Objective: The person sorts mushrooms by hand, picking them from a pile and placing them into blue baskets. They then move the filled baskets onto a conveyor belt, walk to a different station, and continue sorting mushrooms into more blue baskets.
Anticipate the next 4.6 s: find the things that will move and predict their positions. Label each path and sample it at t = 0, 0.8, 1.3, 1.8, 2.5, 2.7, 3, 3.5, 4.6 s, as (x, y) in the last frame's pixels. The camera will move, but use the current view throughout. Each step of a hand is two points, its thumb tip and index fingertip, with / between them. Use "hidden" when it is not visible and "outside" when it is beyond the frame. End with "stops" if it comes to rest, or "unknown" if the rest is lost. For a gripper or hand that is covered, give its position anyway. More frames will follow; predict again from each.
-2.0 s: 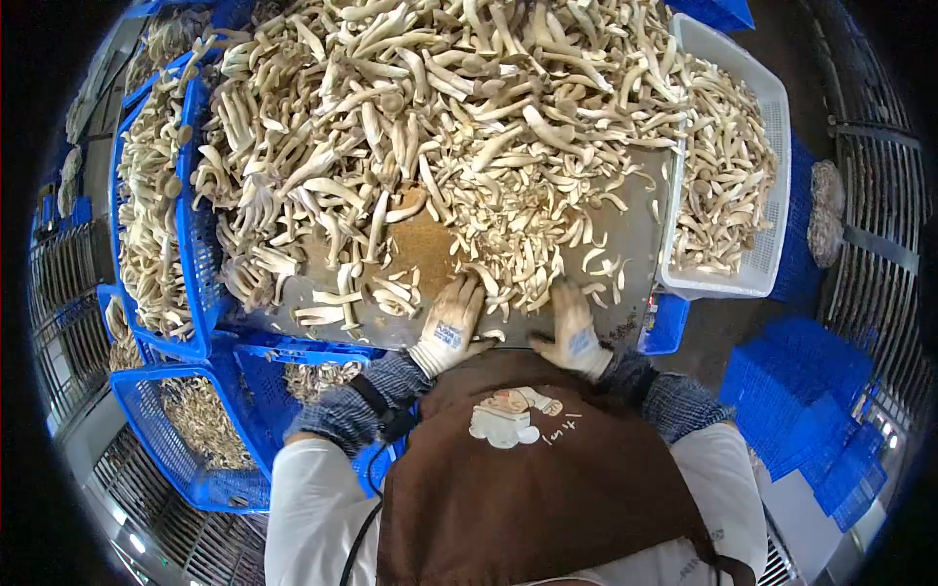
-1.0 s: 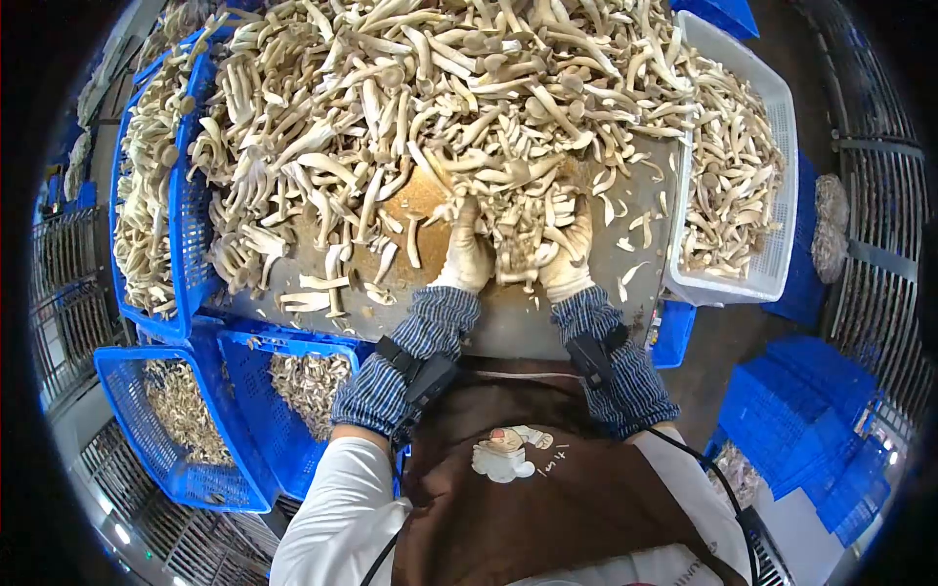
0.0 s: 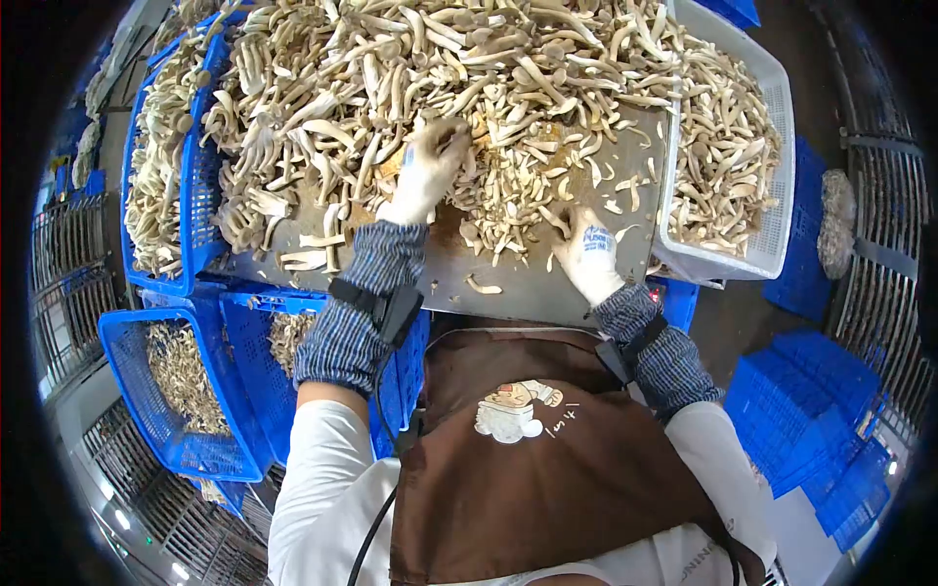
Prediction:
handful of small mushroom pieces: (507, 202) (506, 199) (497, 210) (502, 209) (360, 276) (267, 360) hidden hidden hidden
handful of mushroom scraps: hidden hidden hidden hidden (415, 252) (415, 252) (415, 252) (464, 191) (221, 350)
left hand: (466, 140)/(458, 121) (484, 186)/(460, 145) (475, 124)/(473, 114) (485, 212)/(477, 172) (324, 275)/(322, 249) (259, 365)/(249, 352) (271, 386)/(253, 385) (361, 274)/(320, 255) (263, 337)/(261, 328)
right hand: (559, 236)/(570, 216) (520, 149)/(530, 123) (503, 161)/(500, 135) (507, 198)/(505, 161) (332, 269)/(335, 244) (272, 368)/(261, 342) (377, 321)/(355, 279) (472, 200)/(481, 146) (303, 247)/(298, 225)

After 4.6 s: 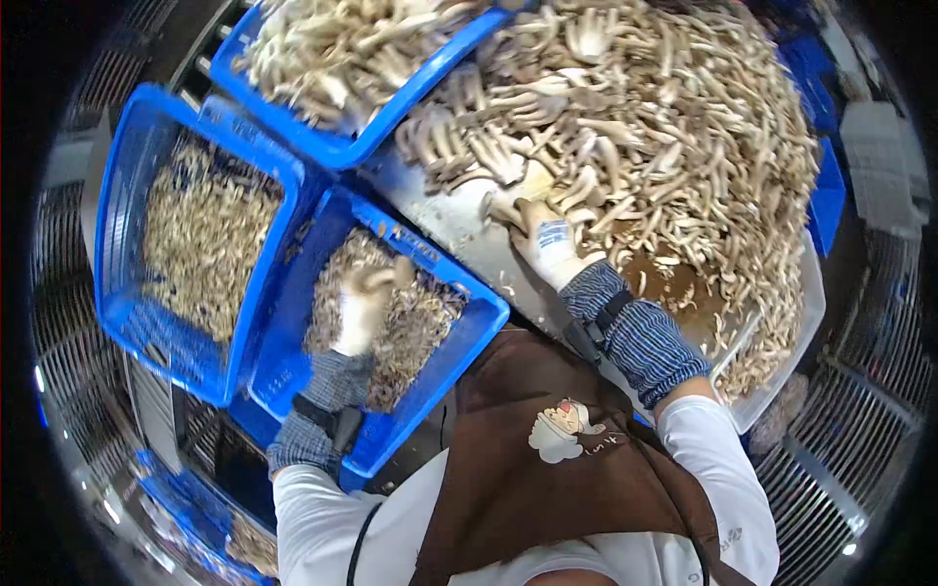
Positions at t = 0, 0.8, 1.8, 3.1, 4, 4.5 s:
left hand: (391, 281)/(393, 269) (614, 209)/(592, 165) (618, 156)/(614, 141) (531, 157)/(508, 133) (686, 223)/(674, 214) (609, 142)/(601, 122)
right hand: (515, 231)/(525, 208) (711, 267)/(722, 257) (609, 268)/(611, 235) (671, 238)/(677, 217) (711, 243)/(698, 231) (728, 230)/(746, 233)

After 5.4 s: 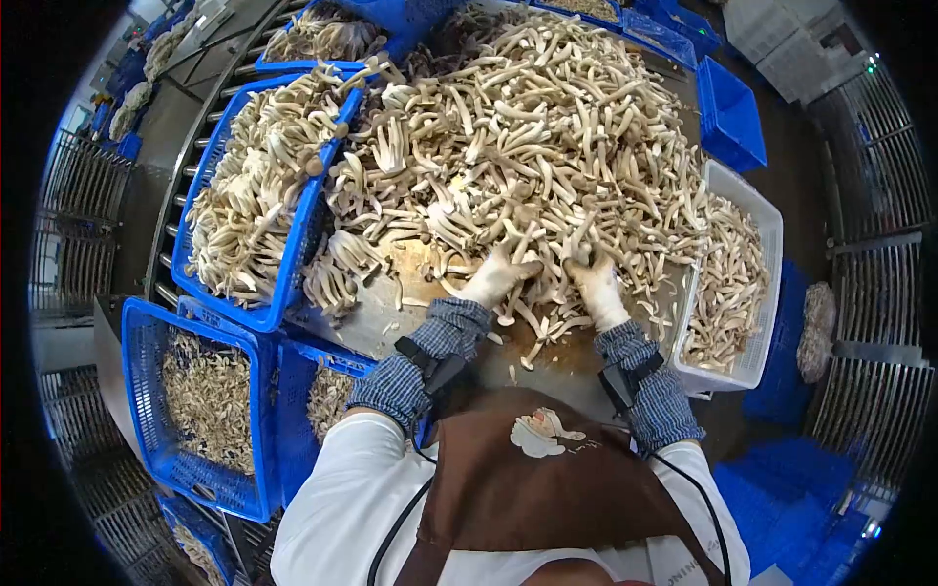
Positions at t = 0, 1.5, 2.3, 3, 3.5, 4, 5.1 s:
left hand: (536, 266)/(524, 240) (529, 263)/(525, 245) (525, 177)/(529, 136) (547, 194)/(522, 163) (483, 189)/(481, 183) (544, 225)/(534, 198) (529, 229)/(511, 221)
right hand: (571, 259)/(591, 242) (567, 243)/(566, 247) (604, 239)/(619, 226) (610, 215)/(618, 211) (606, 215)/(639, 203) (542, 228)/(560, 207) (598, 244)/(607, 226)

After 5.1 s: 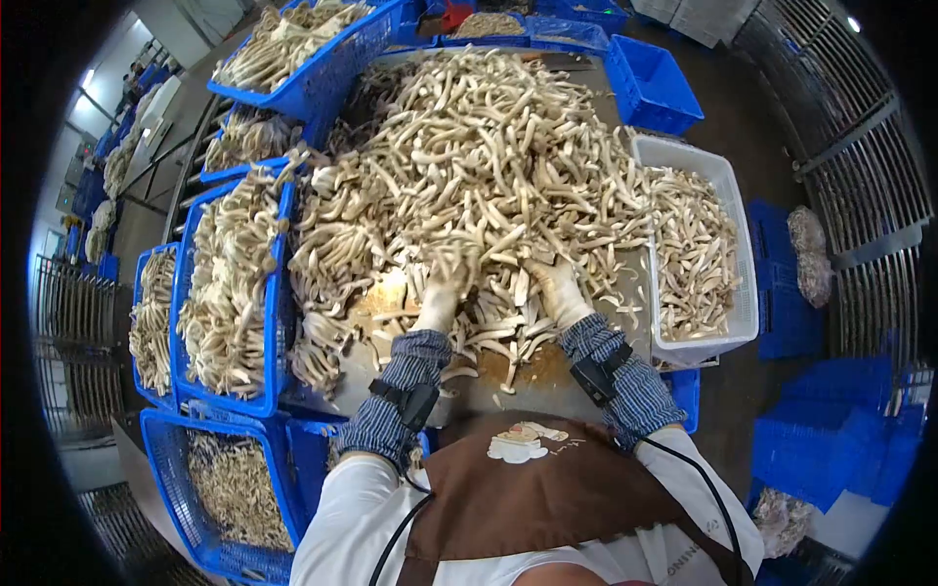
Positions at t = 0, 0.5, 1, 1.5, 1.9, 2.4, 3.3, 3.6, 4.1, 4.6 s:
pale mushroom cluster: hidden hidden hidden hidden hidden hidden hidden (337, 240) (374, 249) (487, 290)
left hand: (464, 266)/(452, 263) (443, 277)/(424, 258) (400, 297)/(378, 287) (344, 328)/(345, 328) (462, 294)/(454, 280) (471, 271)/(455, 264) (440, 295)/(436, 255) (352, 256)/(338, 233) (389, 259)/(361, 226) (480, 317)/(478, 264)
right hand: (527, 260)/(533, 240) (544, 249)/(568, 234) (533, 226)/(530, 228) (464, 345)/(463, 310) (517, 290)/(519, 282) (521, 281)/(527, 268) (535, 238)/(562, 221) (522, 273)/(540, 231) (505, 307)/(505, 280) (524, 290)/(529, 263)

